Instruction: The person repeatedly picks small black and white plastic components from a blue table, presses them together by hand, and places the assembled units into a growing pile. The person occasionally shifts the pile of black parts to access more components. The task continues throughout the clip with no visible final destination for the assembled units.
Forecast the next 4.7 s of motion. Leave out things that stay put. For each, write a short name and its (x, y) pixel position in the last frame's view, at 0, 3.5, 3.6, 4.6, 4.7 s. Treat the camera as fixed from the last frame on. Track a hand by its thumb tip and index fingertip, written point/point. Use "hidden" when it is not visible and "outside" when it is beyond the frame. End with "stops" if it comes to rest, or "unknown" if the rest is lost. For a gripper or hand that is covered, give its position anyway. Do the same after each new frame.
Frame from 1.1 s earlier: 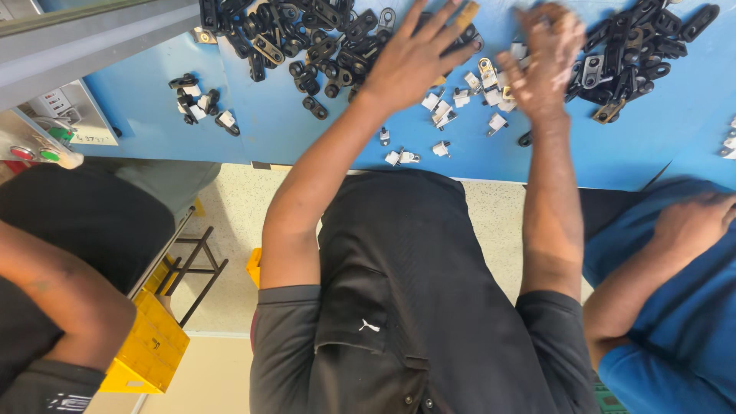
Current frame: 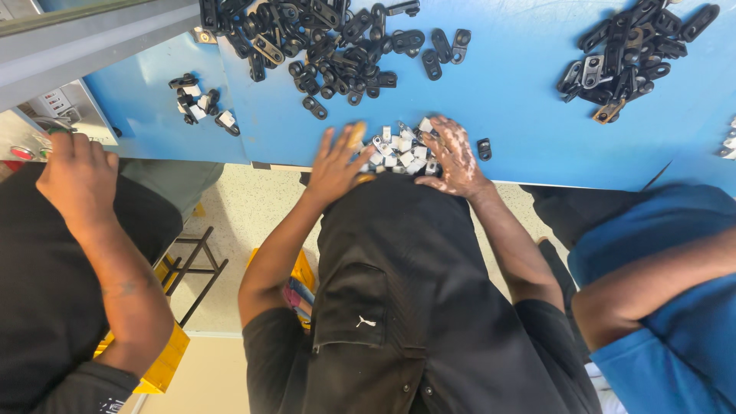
pile of small white plastic parts: (399, 149) (404, 134) stops
handful of black plastic links: hidden (614, 22) (629, 27) (515, 84) (517, 80)
left hand: (370, 172)/(376, 144) (607, 53)/outside (601, 74)/outside (390, 60)/(407, 36) (405, 68)/(419, 42)
right hand: (415, 179)/(425, 133) (614, 53)/(648, 10) (623, 58)/(658, 14) (520, 94)/(529, 79) (505, 101)/(520, 78)

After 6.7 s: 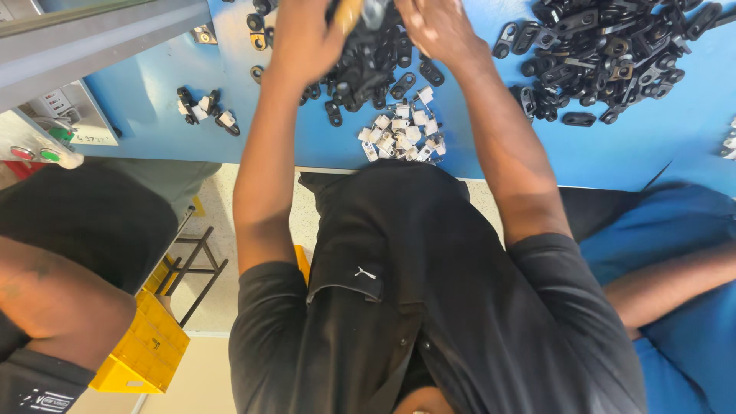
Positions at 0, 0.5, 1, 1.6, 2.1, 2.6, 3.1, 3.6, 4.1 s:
pile of black plastic links: hidden hidden (365, 60) (351, 65) (370, 65) stops
black plastic link: hidden hidden hidden hidden hidden (350, 152) (379, 191) (397, 222) (374, 233)
small white plastic part: hidden hidden hidden hidden hidden (438, 166) (439, 186) (407, 218) (380, 235)

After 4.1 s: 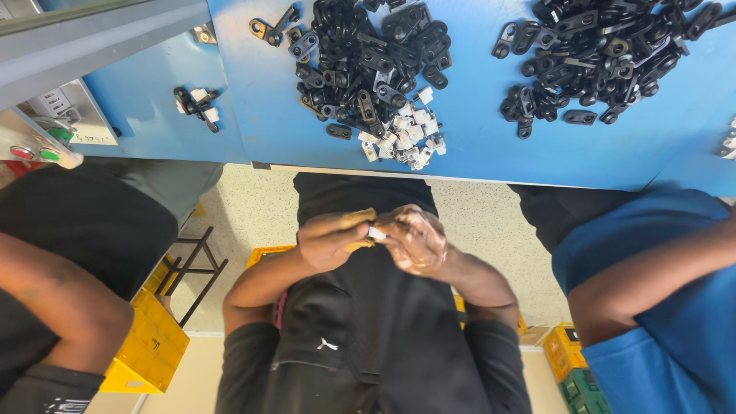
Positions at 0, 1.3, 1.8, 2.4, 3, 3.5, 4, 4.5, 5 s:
black plastic link: (370, 231) (391, 220) (342, 237) (383, 216) (380, 217) (179, 92) (180, 93) (180, 93) hidden
small white plastic part: (377, 233) (411, 235) (348, 244) (387, 232) (379, 235) (183, 95) (187, 102) (187, 102) hidden
black plastic link: (338, 131) (338, 131) (338, 131) (338, 131) (338, 131) (338, 131) (330, 167) (372, 200) (379, 218)
small white plastic part: hidden hidden hidden hidden (412, 163) (413, 164) (404, 218) (384, 209) (379, 225)
left hand: (367, 237)/(365, 224) (380, 235)/(373, 220) (330, 248)/(322, 228) (373, 228)/(356, 210) (362, 229)/(359, 205) (220, 111)/(204, 103) (345, 163)/(338, 152) (363, 200)/(375, 185) (374, 231)/(376, 210)
right hand: (375, 229)/(383, 224) (388, 233)/(400, 224) (340, 248)/(375, 246) (385, 245)/(386, 236) (371, 231)/(394, 223) (421, 175)/(410, 165) (414, 217)/(404, 205) (388, 210)/(392, 203) (386, 227)/(387, 222)

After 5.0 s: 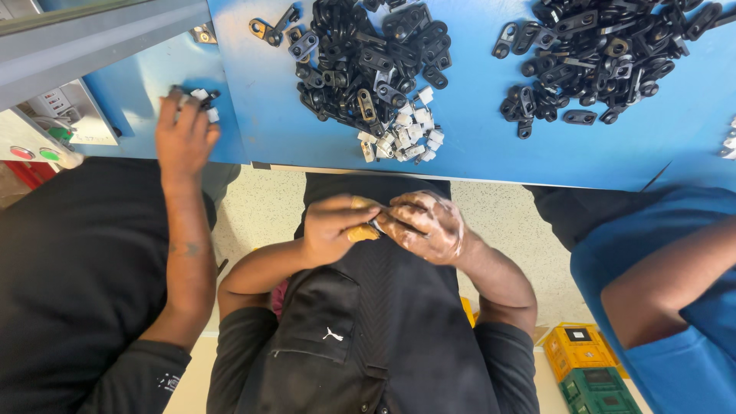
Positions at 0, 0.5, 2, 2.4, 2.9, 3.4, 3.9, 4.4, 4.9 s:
black plastic link: (377, 219) (371, 225) (375, 247) (382, 248) (390, 256) (385, 249) (387, 241) (378, 245) (376, 242)
small white plastic part: (378, 225) (380, 234) hidden hidden (398, 264) (394, 261) (390, 258) (387, 255) (379, 254)
left hand: (374, 232)/(376, 211) (370, 243)/(367, 204) (363, 256)/(345, 245) (381, 259)/(371, 246) (374, 269)/(372, 261) (373, 259)/(372, 249) (373, 255)/(356, 249) (372, 256)/(365, 232) (366, 258)/(363, 231)
right hand: (386, 228)/(386, 223) (378, 231)/(387, 227) (371, 266)/(385, 253) (400, 257)/(402, 255) (401, 255)/(417, 265) (394, 262)/(410, 266) (392, 242)/(401, 245) (378, 263)/(404, 252) (370, 264)/(383, 243)

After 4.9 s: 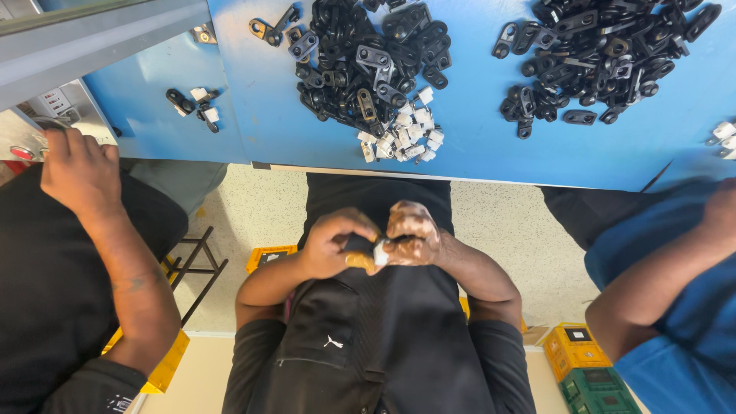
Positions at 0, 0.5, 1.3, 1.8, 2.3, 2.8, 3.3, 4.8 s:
black plastic link: (378, 241) (216, 97) stops
small white plastic part: (381, 254) (227, 105) stops
black plastic link: hidden (347, 122) (341, 135) (360, 151) (429, 213) (379, 250) (389, 252) (394, 243)
small white plastic part: (436, 137) (436, 137) (447, 130) (427, 227) (473, 240) (393, 248) (400, 262) hidden
left hand: (368, 257)/(365, 231) (245, 120)/(229, 113) (344, 151)/(342, 143) (362, 161)/(366, 145) (416, 212)/(436, 198) (376, 242)/(392, 236) (389, 258)/(390, 249) (383, 257)/(367, 239)
right hand: (371, 264)/(385, 243) (434, 153)/(452, 137) (447, 143)/(456, 140) (426, 237)/(429, 225) (468, 240)/(481, 236) (397, 256)/(403, 253) (532, 147)/(536, 132) (396, 251)/(402, 246)

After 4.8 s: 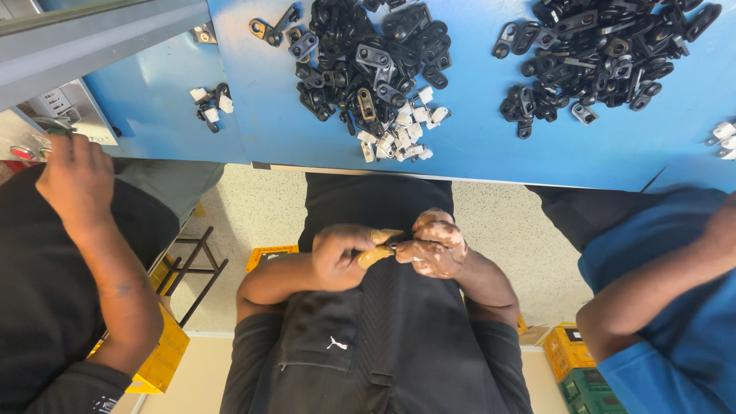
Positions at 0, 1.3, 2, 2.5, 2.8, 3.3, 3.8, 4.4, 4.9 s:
black plastic link: (394, 243) (388, 252) (371, 244) (212, 115) (181, 90) stops
small white plastic part: hidden (395, 266) (372, 257) (250, 153) (172, 86) stops
black plastic link: hidden hidden (348, 122) (348, 122) (348, 122) (347, 123) (343, 130) (363, 220) (376, 230)
small white plastic part: (439, 115) (439, 115) (439, 115) (439, 115) (439, 115) (438, 114) (412, 174) (372, 225) (382, 240)
left hand: (383, 256)/(368, 239) (375, 268)/(381, 239) (357, 259)/(357, 232) (230, 126)/(216, 124) (318, 140)/(312, 129) (340, 142)/(344, 122) (347, 136)/(343, 121) (359, 219)/(370, 208) (369, 238)/(375, 217)
right hand: (396, 251)/(403, 246) (388, 270)/(402, 256) (356, 264)/(377, 247) (535, 192)/(561, 185) (606, 162)/(630, 152) (441, 121)/(441, 103) (414, 180)/(415, 170) (377, 234)/(377, 227) (380, 241)/(389, 233)

